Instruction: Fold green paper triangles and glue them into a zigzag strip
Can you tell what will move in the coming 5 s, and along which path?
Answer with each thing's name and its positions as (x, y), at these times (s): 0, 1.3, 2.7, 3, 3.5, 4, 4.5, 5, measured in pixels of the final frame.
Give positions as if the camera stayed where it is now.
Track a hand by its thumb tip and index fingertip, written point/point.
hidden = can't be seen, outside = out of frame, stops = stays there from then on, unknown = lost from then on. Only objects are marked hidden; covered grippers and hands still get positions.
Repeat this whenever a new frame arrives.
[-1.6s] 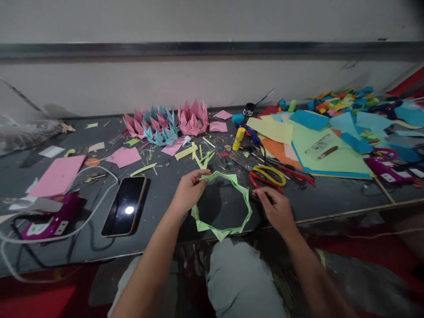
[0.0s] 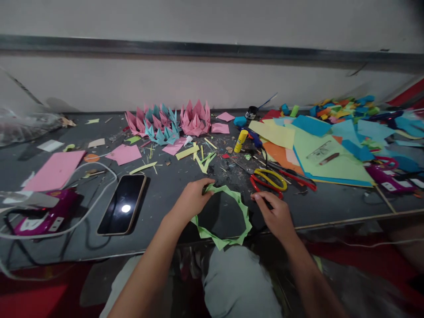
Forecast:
green zigzag paper strip: (222, 241) (234, 246) (235, 245) (234, 172) (219, 167) (217, 167) (218, 169) (225, 169)
left hand: (211, 192)/(217, 183) (214, 201)/(219, 185) (213, 197)/(219, 190) (220, 193)/(224, 185) (215, 190)/(214, 183) (216, 204)/(215, 206) (213, 205)/(213, 210) (206, 195)/(207, 198)
right hand: (257, 197)/(253, 200) (238, 183)/(233, 188) (231, 192)/(231, 196) (220, 195)/(218, 188) (226, 192)/(221, 195) (226, 197)/(222, 201) (221, 204)/(220, 206) (244, 154)/(245, 152)

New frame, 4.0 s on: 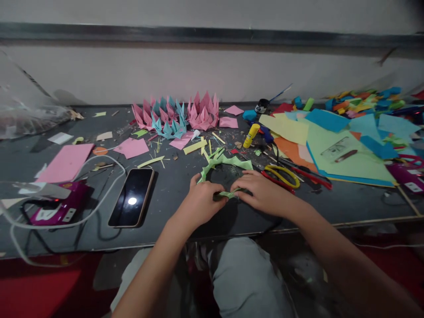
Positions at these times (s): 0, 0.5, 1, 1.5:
green zigzag paper strip: (227, 161) (227, 163) (235, 163) (232, 166)
left hand: (226, 199)/(224, 201) (222, 200)/(221, 204) (215, 189)/(216, 192) (217, 189)/(219, 193)
right hand: (236, 192)/(231, 196) (229, 198)/(229, 200) (255, 148)/(256, 146) (239, 133)/(237, 140)

